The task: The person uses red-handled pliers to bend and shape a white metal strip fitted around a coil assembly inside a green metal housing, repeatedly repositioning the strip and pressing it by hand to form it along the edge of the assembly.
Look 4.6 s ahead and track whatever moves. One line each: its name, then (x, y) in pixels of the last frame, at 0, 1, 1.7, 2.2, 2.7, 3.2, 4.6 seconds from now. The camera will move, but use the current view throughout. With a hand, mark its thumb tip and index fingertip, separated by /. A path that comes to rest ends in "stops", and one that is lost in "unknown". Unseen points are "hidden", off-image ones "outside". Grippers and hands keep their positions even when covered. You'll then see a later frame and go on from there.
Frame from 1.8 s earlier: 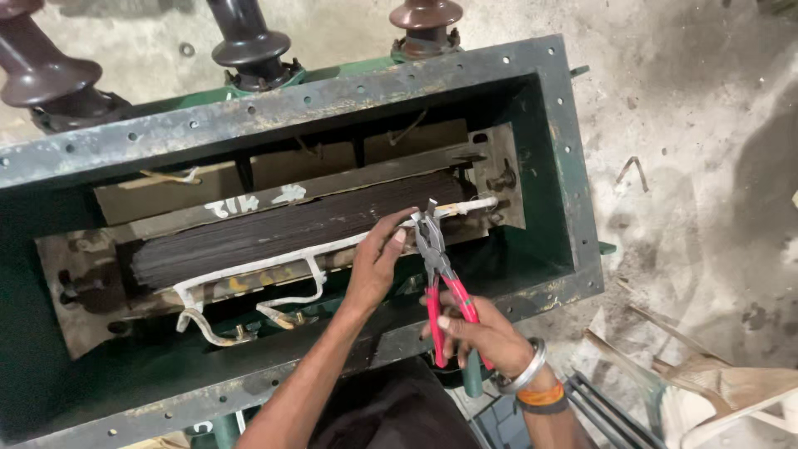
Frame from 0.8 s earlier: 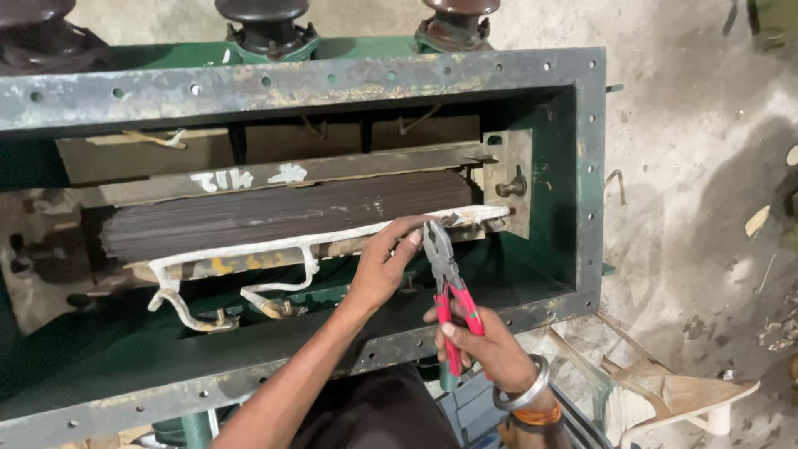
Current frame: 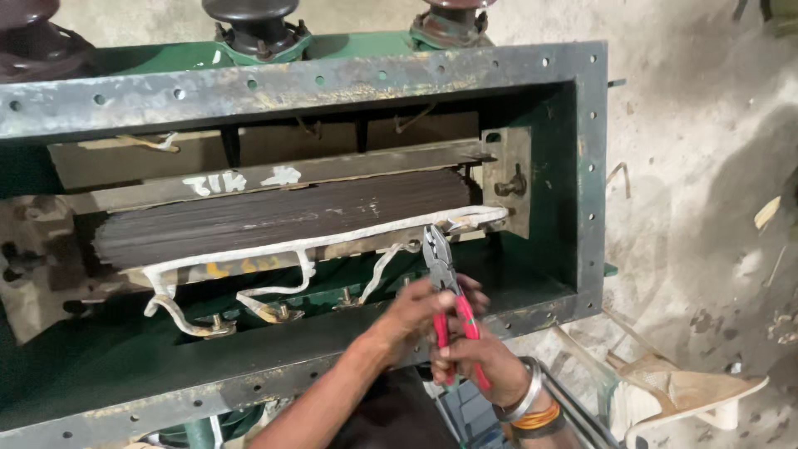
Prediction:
red-handled pliers: (446, 284) (420, 307) (429, 302) (423, 302) (446, 332) (447, 289) (507, 331)
white metal strip: (464, 220) (464, 224) (464, 224) (464, 224) (464, 224) (463, 224) (494, 237)
left hand: (454, 301)/(470, 280) (436, 320)/(443, 328) (446, 315)/(460, 317) (453, 311)/(459, 329) (404, 304)/(411, 293) (446, 312)/(451, 303) (453, 276)/(474, 259)
right hand: (442, 348)/(431, 340) (425, 383)/(405, 372) (442, 371)/(418, 366) (443, 376)/(425, 329) (470, 411)/(419, 370) (470, 360)/(449, 344) (503, 402)/(498, 376)

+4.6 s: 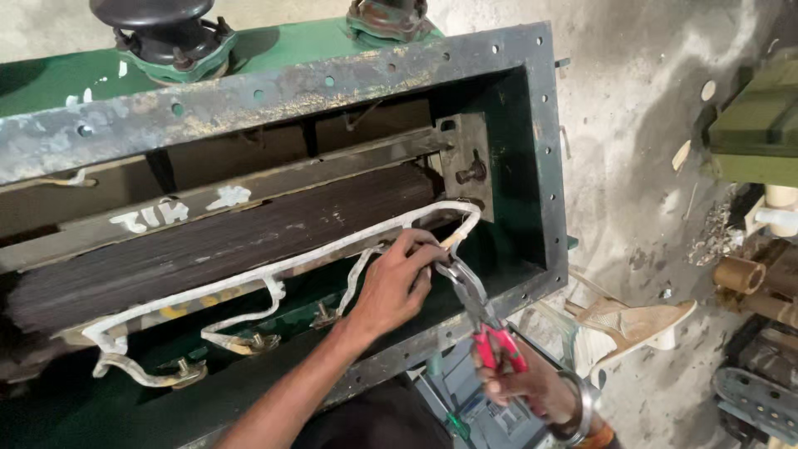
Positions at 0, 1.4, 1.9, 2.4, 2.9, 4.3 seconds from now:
red-handled pliers: (484, 318) (481, 352) (506, 388) (487, 354) (470, 354) (472, 329)
white metal strip: (461, 231) (444, 255) (444, 247) (441, 248) (439, 249) (462, 255)
left hand: (426, 275)/(445, 256) (413, 290)/(414, 316) (391, 309)/(392, 310) (407, 321)/(402, 314) (412, 315)/(418, 333) (543, 369)/(522, 369)
right hand: (490, 388)/(481, 363) (502, 371)/(484, 351) (522, 417)/(495, 372) (496, 393)/(491, 379) (475, 386)/(472, 372) (517, 388)/(508, 365)

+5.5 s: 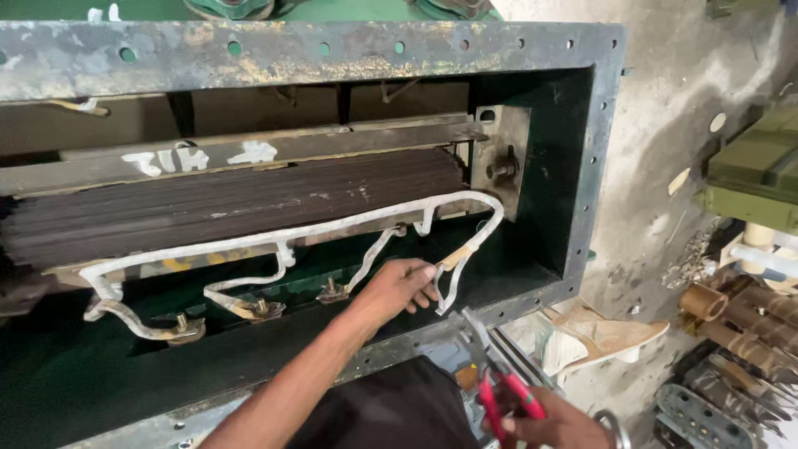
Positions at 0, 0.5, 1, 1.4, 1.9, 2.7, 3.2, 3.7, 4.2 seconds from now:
red-handled pliers: (494, 365) (449, 354) (448, 354) (432, 353) (389, 342) (392, 347) (379, 336) (386, 334) (378, 330)
white metal strip: (471, 244) (471, 250) (472, 251) (473, 254) (470, 256) (485, 253) (468, 246) (477, 247) (465, 242)
left hand: (428, 269)/(436, 279) (436, 274)/(439, 280) (435, 270)/(437, 276) (418, 386)/(420, 372) (390, 380)/(373, 385) (373, 379)/(371, 378) (328, 375)/(327, 367) (333, 387)/(338, 361) (319, 375)/(319, 374)
right hand: (504, 421)/(491, 404) (459, 409)/(429, 405) (451, 389)/(421, 409) (436, 431)/(409, 399) (369, 419)/(340, 382) (387, 435)/(340, 397) (361, 397)/(327, 377) (364, 390)/(333, 395) (370, 386)/(353, 360)

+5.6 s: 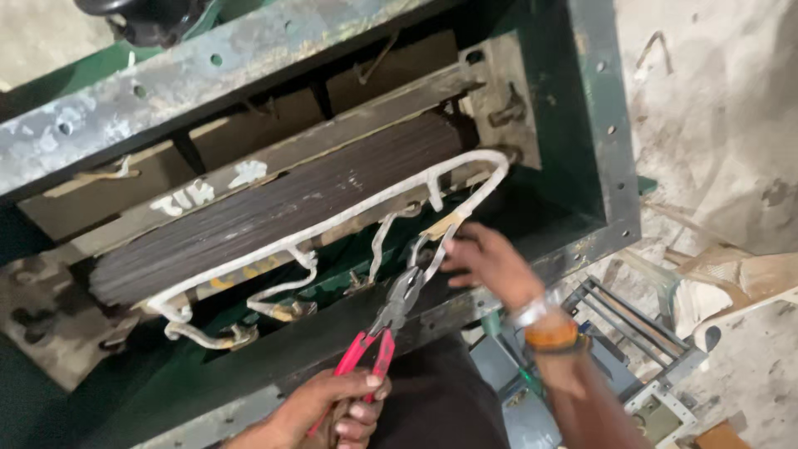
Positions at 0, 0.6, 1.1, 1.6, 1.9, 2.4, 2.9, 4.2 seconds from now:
red-handled pliers: (384, 328) (356, 328) (364, 322) (367, 325) (354, 340) (337, 321) (316, 304) (332, 298)
left hand: (377, 382)/(373, 393) (335, 376)/(328, 377) (337, 371)/(322, 369) (350, 393)/(371, 375) (331, 444)/(356, 415) (285, 380)/(274, 311) (276, 359)/(260, 303) (288, 355)/(283, 342)
right hand: (456, 242)/(448, 236) (442, 246)/(445, 240) (451, 239)/(465, 234) (420, 346)/(405, 334) (381, 375)/(355, 374) (350, 344)/(324, 330) (316, 324)/(292, 315) (457, 270)/(458, 249)

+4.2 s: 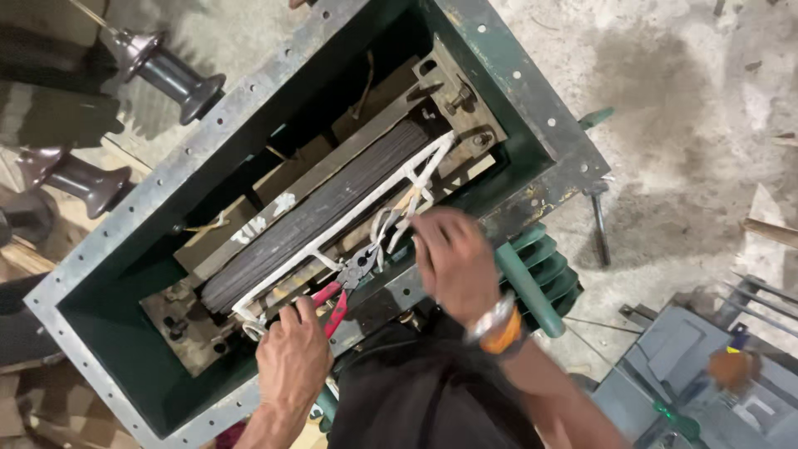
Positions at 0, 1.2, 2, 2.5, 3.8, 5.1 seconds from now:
red-handled pliers: (340, 286) (388, 330) (393, 316) (372, 320) (503, 312) (471, 311)
white metal strip: (421, 182) (439, 224) (431, 212) (430, 184) (472, 169) (481, 184)
left hand: (308, 332)/(301, 319) (371, 376)/(396, 360) (364, 380)/(419, 350) (356, 382)/(395, 348) (480, 202)/(470, 216) (492, 210)/(497, 216)
right hand: (418, 237)/(413, 218) (445, 228)/(460, 219) (432, 207)/(440, 195) (408, 332)/(410, 309) (499, 349)/(506, 346) (452, 339)/(483, 329)

